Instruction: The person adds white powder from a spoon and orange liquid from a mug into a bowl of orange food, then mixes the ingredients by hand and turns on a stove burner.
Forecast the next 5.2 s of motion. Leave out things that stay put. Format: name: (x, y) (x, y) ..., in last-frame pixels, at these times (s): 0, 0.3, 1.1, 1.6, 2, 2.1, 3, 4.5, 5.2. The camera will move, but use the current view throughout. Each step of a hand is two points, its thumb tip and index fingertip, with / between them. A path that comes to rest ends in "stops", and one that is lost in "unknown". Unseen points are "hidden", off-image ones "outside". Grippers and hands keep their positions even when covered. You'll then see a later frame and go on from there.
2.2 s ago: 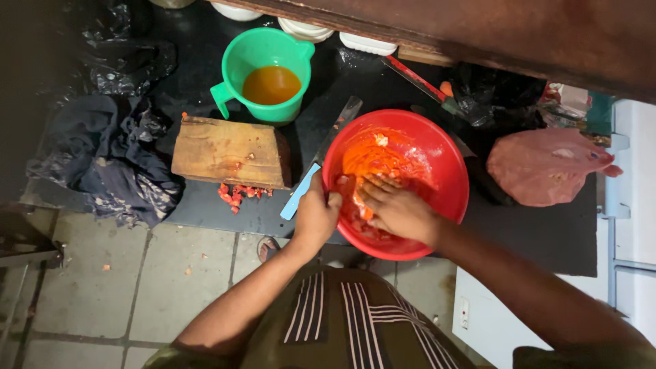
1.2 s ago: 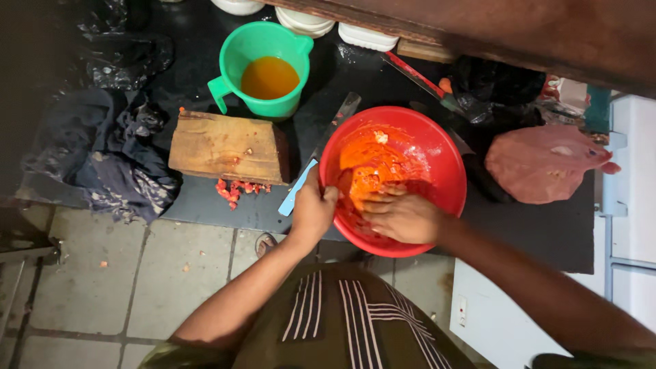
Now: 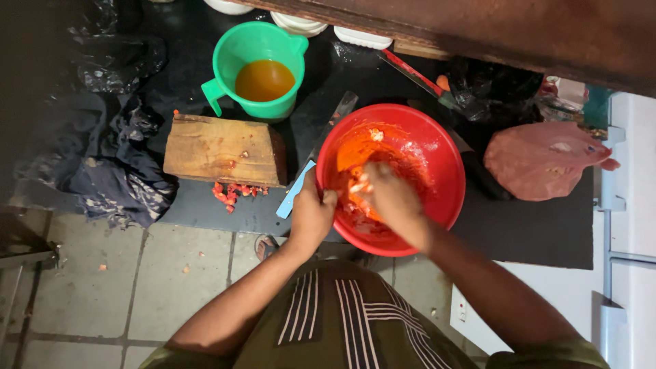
red plastic bowl of orange food: (391, 179) (392, 180) (396, 176) (395, 183) (397, 182) (397, 183) (407, 186) (401, 178) (407, 183)
left hand: (330, 192)/(321, 169) (331, 192)/(320, 167) (333, 195)/(322, 169) (334, 196)/(326, 173) (335, 196)/(327, 177) (336, 195)/(328, 175) (339, 209)/(329, 182) stops
right hand: (357, 199)/(366, 173) (368, 195)/(373, 162) (390, 216)/(376, 207) (379, 205)/(374, 200) (387, 199)/(393, 179) (362, 220)/(368, 184) (364, 198)/(380, 174) (362, 185)/(389, 161) (356, 201)/(380, 166)

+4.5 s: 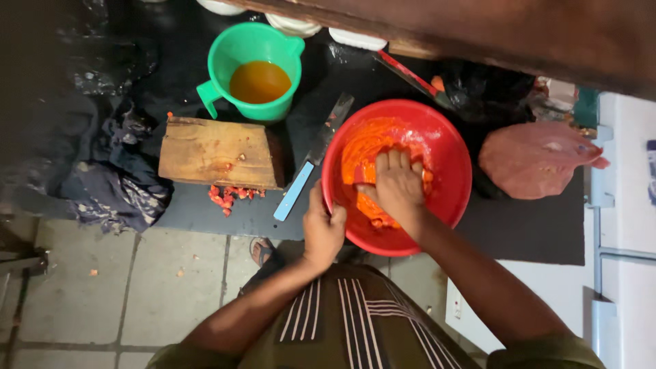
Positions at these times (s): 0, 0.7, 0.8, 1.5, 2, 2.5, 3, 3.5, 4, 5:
red plastic bowl of orange food: (397, 177) (403, 182) (405, 184) (396, 185) (392, 174) (387, 172) stops
green plastic mug: (254, 71) (254, 71) (254, 71) (254, 71) (254, 71) (254, 71) (254, 71) (256, 74) (279, 69) (374, 127)
left hand: (337, 207)/(325, 180) (336, 208)/(324, 181) (337, 208)/(324, 181) (335, 210)/(325, 181) (332, 202)/(321, 175) (331, 192)/(316, 169) (263, 158)/(223, 114) (219, 72)/(194, 67) (233, 68)/(225, 74) (354, 123)/(342, 106)
right hand: (358, 185)/(385, 160) (353, 201)/(376, 166) (359, 209)/(380, 173) (371, 206)/(399, 173) (379, 176)/(403, 146) (382, 193)/(398, 168) (400, 178)/(390, 177) (392, 183)/(387, 176) (398, 176)/(393, 168) (373, 172)/(364, 164)

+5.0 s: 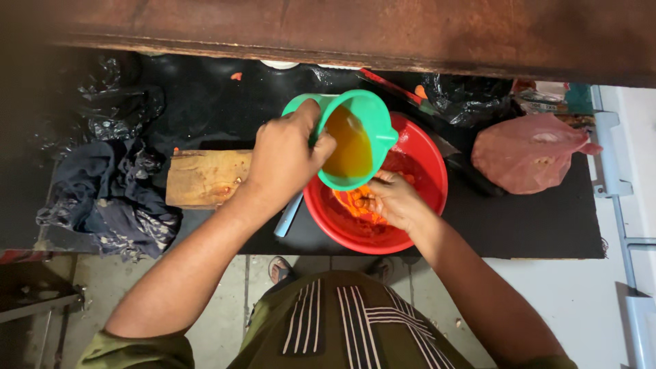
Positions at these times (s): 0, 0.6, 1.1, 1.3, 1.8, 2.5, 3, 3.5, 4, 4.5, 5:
red plastic bowl of orange food: (376, 183) (376, 183) (376, 183) (376, 183) (376, 183) (376, 183) (376, 183) (376, 189) (381, 194) (388, 186) (389, 188)
green plastic mug: (346, 136) (348, 138) (347, 140) (347, 140) (304, 116) (245, 104) stops
left hand: (325, 135)/(312, 121) (329, 138)/(317, 129) (335, 142)/(321, 132) (333, 142)/(320, 133) (256, 113)/(248, 118) (207, 102)/(205, 112) (308, 217)/(298, 201) (324, 220)/(307, 198) (326, 222)/(319, 195) (328, 217)/(316, 182) (328, 223)/(318, 187)
right hand: (364, 180)/(356, 173) (364, 180)/(357, 172) (362, 180)/(353, 173) (363, 180)/(355, 173) (407, 178)/(400, 176) (390, 202)/(390, 175) (400, 175)/(389, 169) (393, 192)/(388, 180) (383, 204)/(387, 195) (393, 222)/(381, 207) (402, 206)/(390, 189)

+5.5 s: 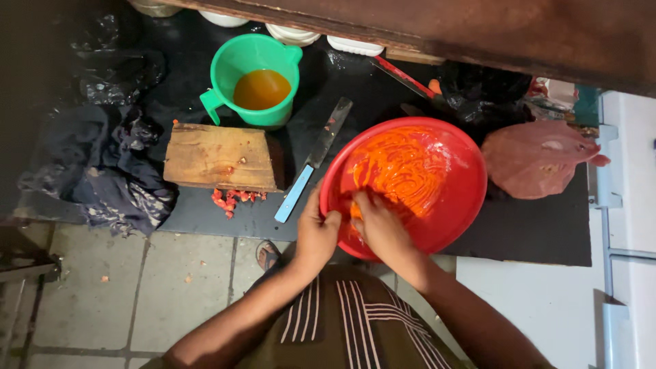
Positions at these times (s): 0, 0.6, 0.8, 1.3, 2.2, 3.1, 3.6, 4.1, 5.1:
red plastic bowl of orange food: (403, 189) (394, 179) (393, 178) (395, 181) (396, 186) (398, 188) (400, 190) (399, 192) (392, 187)
right hand: (355, 221)/(365, 204) (396, 224)/(384, 215) (398, 211)/(397, 191) (366, 186)/(361, 171) (378, 188)/(373, 167) (405, 207)/(402, 197) (376, 173)/(387, 151) (393, 227)/(376, 216) (362, 220)/(349, 197)

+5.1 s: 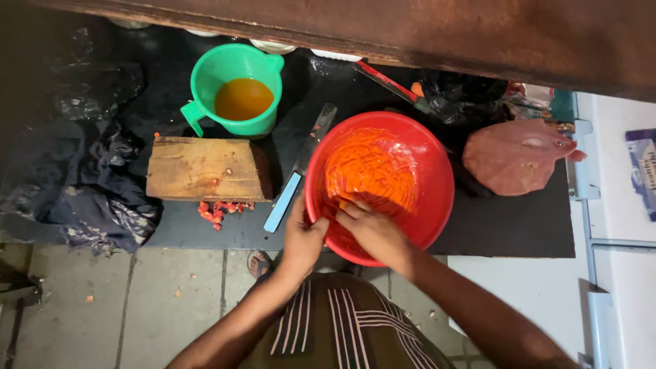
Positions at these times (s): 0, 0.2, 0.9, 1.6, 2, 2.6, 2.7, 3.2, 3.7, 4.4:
red plastic bowl of orange food: (380, 189) (386, 190) (390, 193) (387, 192) (389, 194) (388, 195) (388, 194) (390, 196) (390, 191) (412, 202)
left hand: (326, 221)/(318, 185) (330, 220)/(320, 184) (332, 224)/(322, 188) (331, 222)/(320, 186) (331, 224)/(322, 187) (331, 223)/(323, 186) (331, 223)/(324, 186) (333, 223)/(323, 188) (338, 230)/(321, 194) (354, 239)/(343, 194)
right hand: (352, 223)/(338, 201) (389, 214)/(378, 195) (365, 179)/(359, 170) (364, 205)/(367, 184) (376, 217)/(375, 203) (371, 240)/(373, 207) (353, 234)/(352, 212) (363, 206)/(369, 196) (396, 233)/(394, 201) (373, 171)/(397, 142)

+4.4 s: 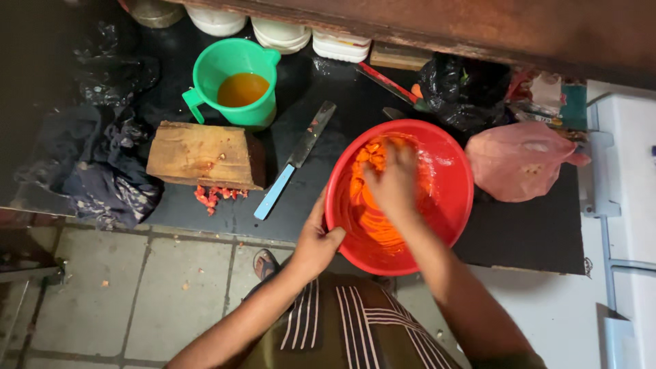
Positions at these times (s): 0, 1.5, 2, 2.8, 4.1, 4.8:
red plastic bowl of orange food: (400, 197) (308, 195) (144, 270) outside outside outside
left hand: (339, 231)/(331, 185) (279, 270)/(242, 244) outside/(66, 357) outside outside outside
right hand: (364, 166)/(388, 137) (302, 231)/(287, 220) (166, 306)/(147, 288) outside outside outside

